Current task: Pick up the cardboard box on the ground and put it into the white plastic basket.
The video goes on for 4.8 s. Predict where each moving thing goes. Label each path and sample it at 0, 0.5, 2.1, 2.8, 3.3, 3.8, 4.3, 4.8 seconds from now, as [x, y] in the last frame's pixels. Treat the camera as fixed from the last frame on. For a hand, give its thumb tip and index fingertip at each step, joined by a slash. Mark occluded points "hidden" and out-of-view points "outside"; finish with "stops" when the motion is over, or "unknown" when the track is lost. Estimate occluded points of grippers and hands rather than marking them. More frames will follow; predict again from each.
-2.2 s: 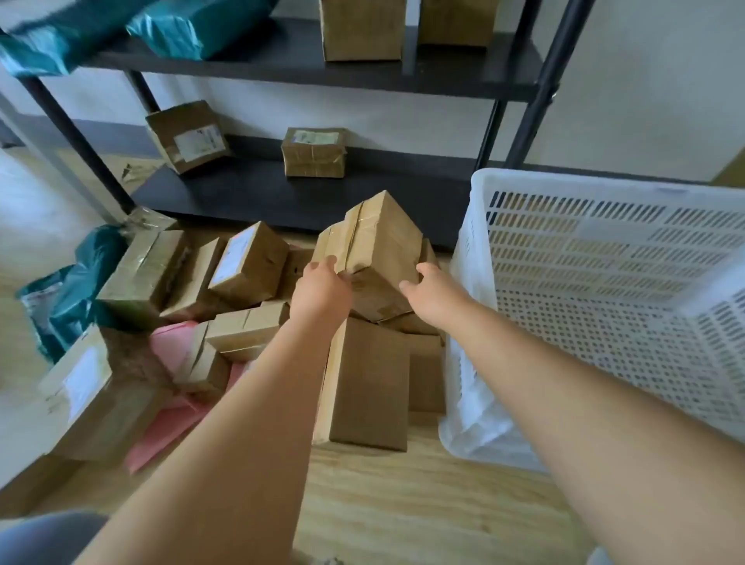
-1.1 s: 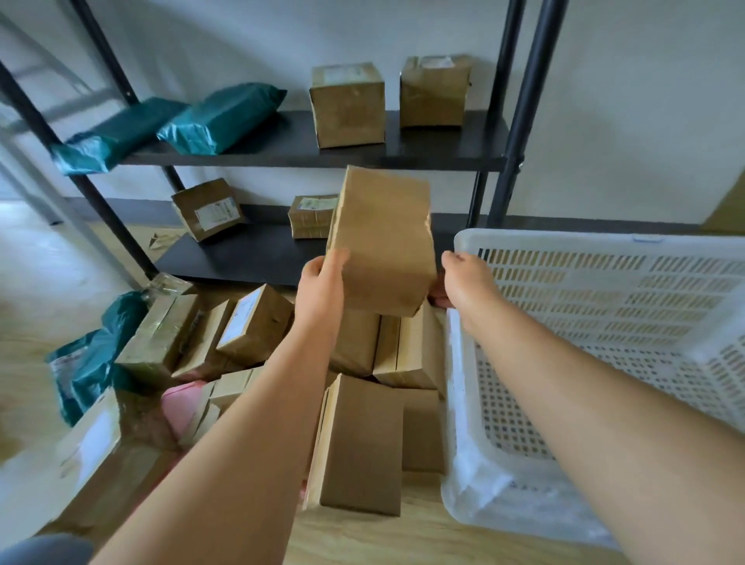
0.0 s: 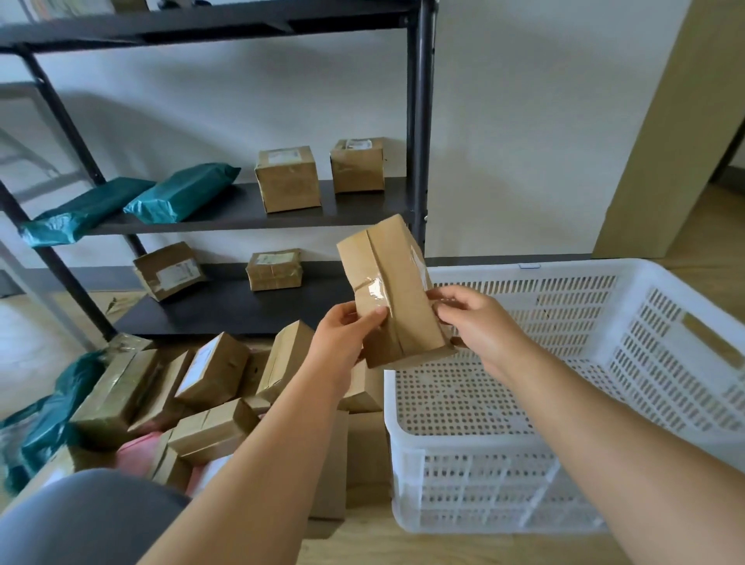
brown cardboard box with wrinkled white label: [392, 291] [424, 286] [429, 359] [387, 401] stops
brown cardboard box with red-and-white label: [329, 468] [329, 468] [329, 468] [329, 468] [308, 459] [306, 413] [280, 349] [289, 331]
left hand: [384, 306]/[367, 305] [381, 303]/[374, 293] [429, 389]/[417, 382] [288, 381]/[296, 360] [255, 512]/[261, 505] [275, 454]/[275, 454] [244, 401]/[256, 400] [242, 365]/[244, 363]
right hand: [435, 298]/[426, 290] [441, 300]/[453, 299] [469, 385]/[463, 374] [371, 328]/[365, 314] [337, 488]/[358, 464] [319, 437]/[345, 418] [288, 345]/[299, 364] [336, 344]/[332, 322]

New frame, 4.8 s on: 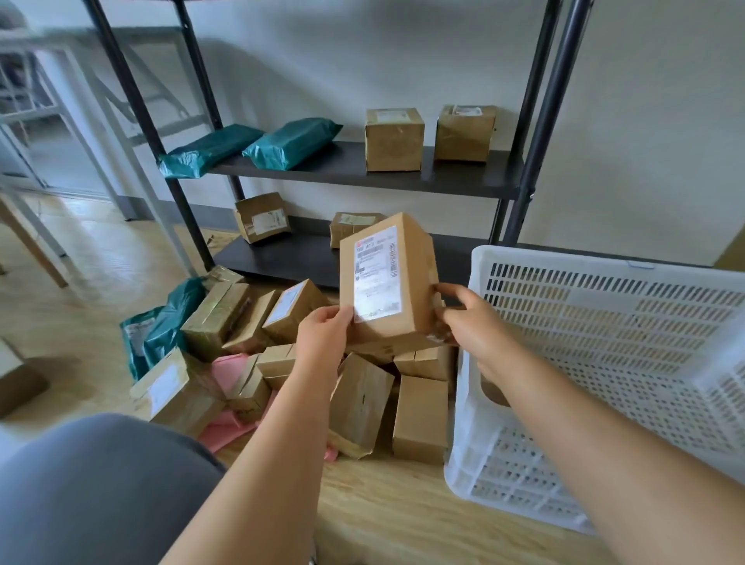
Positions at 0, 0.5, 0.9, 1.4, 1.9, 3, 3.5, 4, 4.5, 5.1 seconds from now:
brown cardboard box with red-and-white label: [390, 283] [503, 259] [587, 301] [569, 359] [559, 362] stops
taped cardboard box with yellowish label: [359, 404] [359, 404] [359, 404] [359, 404] [359, 404] [359, 404] [353, 380] [361, 378] [373, 372] [388, 346]
left hand: [348, 304]/[346, 304] [465, 283]/[465, 267] [554, 317]/[556, 319] [548, 361]/[543, 362] [535, 361]/[526, 361] [339, 371]/[335, 364] [325, 410]/[326, 403] [336, 409]/[335, 393] [349, 365]/[346, 341] [367, 291]/[358, 279]
right hand: [437, 302]/[433, 281] [521, 268]/[516, 272] [604, 300]/[604, 314] [583, 360]/[590, 373] [564, 379]/[576, 374] [411, 333]/[401, 323] [367, 425]/[383, 423] [373, 423]/[386, 424] [385, 360]/[409, 357] [411, 316]/[421, 301]

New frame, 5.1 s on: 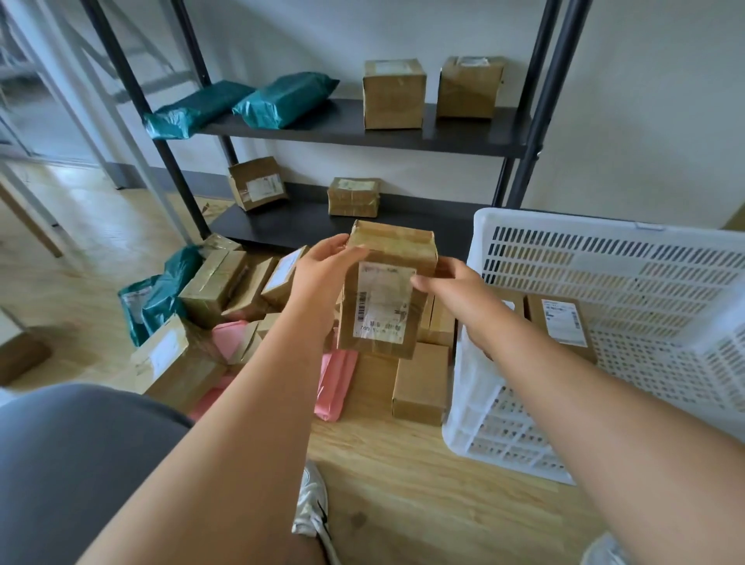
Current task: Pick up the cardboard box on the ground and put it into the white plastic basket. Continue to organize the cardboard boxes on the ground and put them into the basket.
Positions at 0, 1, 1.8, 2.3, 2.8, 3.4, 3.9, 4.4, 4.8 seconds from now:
taped cardboard box with yellowish label: [387, 289] [398, 253] [483, 242] [520, 199] [589, 207] [658, 302] [621, 334] [623, 335] [616, 340]
left hand: [365, 250]/[356, 238] [371, 245]/[332, 233] [444, 255]/[465, 167] [506, 233]/[462, 189] [577, 234]/[546, 231] [644, 317]/[626, 319] [608, 345]/[599, 332] [591, 327]/[586, 315] [527, 263]/[535, 243]
right hand: [411, 275]/[422, 261] [423, 271]/[447, 245] [502, 264]/[495, 188] [560, 208]/[590, 190] [622, 229]/[614, 238] [679, 313]/[685, 322] [647, 347]/[644, 353] [633, 336]/[636, 322] [579, 265]/[574, 249]

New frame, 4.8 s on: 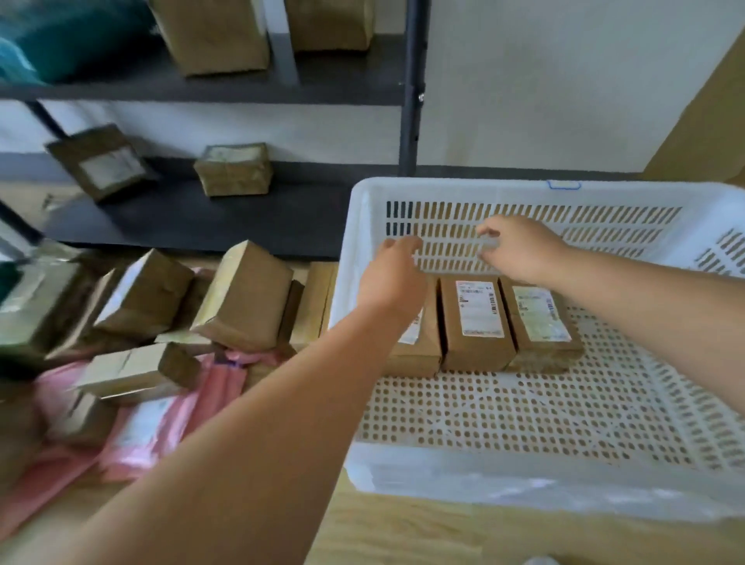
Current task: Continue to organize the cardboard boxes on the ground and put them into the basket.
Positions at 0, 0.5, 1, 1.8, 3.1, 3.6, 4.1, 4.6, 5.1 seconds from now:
brown cardboard box with blue-and-white label: [243, 296] [243, 296] [233, 297] [243, 285] [419, 178] [622, 280] [643, 305] [607, 321] [613, 324]
left hand: [407, 262]/[419, 229] [139, 333]/[157, 302] [161, 316]/[172, 300] [181, 298]/[199, 277] [363, 223]/[345, 175] [590, 303]/[592, 283] [615, 326]/[621, 319] [577, 343]/[583, 346] [548, 328]/[565, 307]
right hand: [479, 253]/[474, 228] [240, 279]/[247, 257] [218, 298]/[244, 294] [257, 297]/[264, 294] [448, 170]/[440, 197] [662, 283]/[649, 295] [679, 311]/[685, 310] [626, 336]/[636, 325] [607, 316]/[624, 318]

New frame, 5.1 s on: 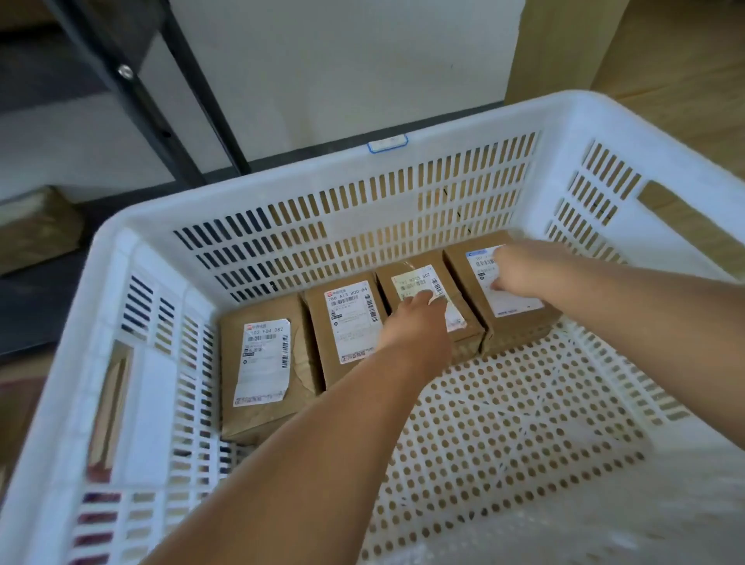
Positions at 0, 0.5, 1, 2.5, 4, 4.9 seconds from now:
brown cardboard box with blue-and-white label: [503, 289] [496, 310] stops
flat cardboard box with barcode label: [176, 534] [176, 534] [176, 534] outside [51, 420] [173, 388]
left hand: [426, 328]/[442, 291] [112, 327]/[126, 256] outside outside outside outside
right hand: [493, 284]/[511, 279] [306, 227]/[319, 251] outside outside outside/[30, 334] outside/[71, 254]

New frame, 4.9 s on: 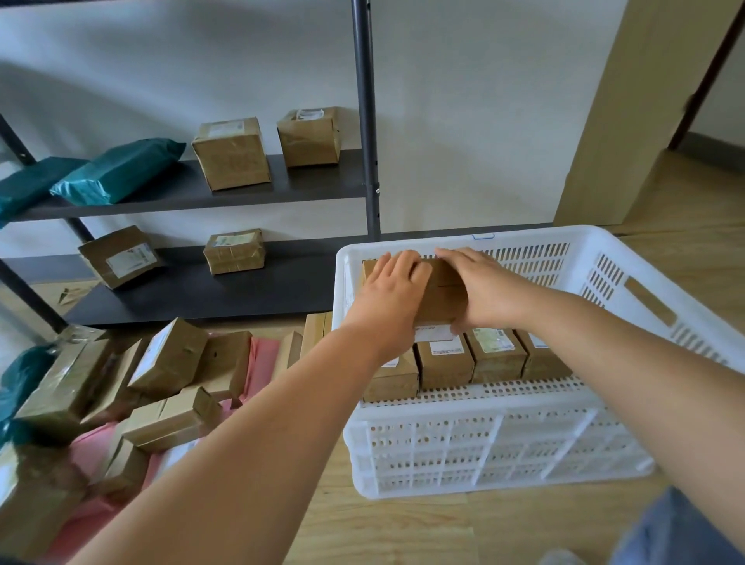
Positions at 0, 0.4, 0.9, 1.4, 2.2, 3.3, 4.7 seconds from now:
flat cardboard box with barcode label: [428, 294] [429, 297] [419, 367] [415, 409] [387, 405] hidden hidden
taped cardboard box with yellow-marked label: [317, 331] [317, 331] [317, 331] [317, 331] [317, 331] [308, 353] [267, 328]
left hand: [413, 317]/[431, 266] [399, 304]/[388, 294] [401, 369]/[402, 374] [408, 405]/[396, 403] [389, 374]/[385, 378] [260, 365]/[264, 356] [227, 333]/[236, 324]
right hand: [447, 333]/[435, 246] [452, 314]/[453, 290] [443, 373]/[441, 378] [441, 408]/[442, 410] [435, 376]/[428, 375] [312, 366]/[323, 350] [288, 333]/[300, 329]

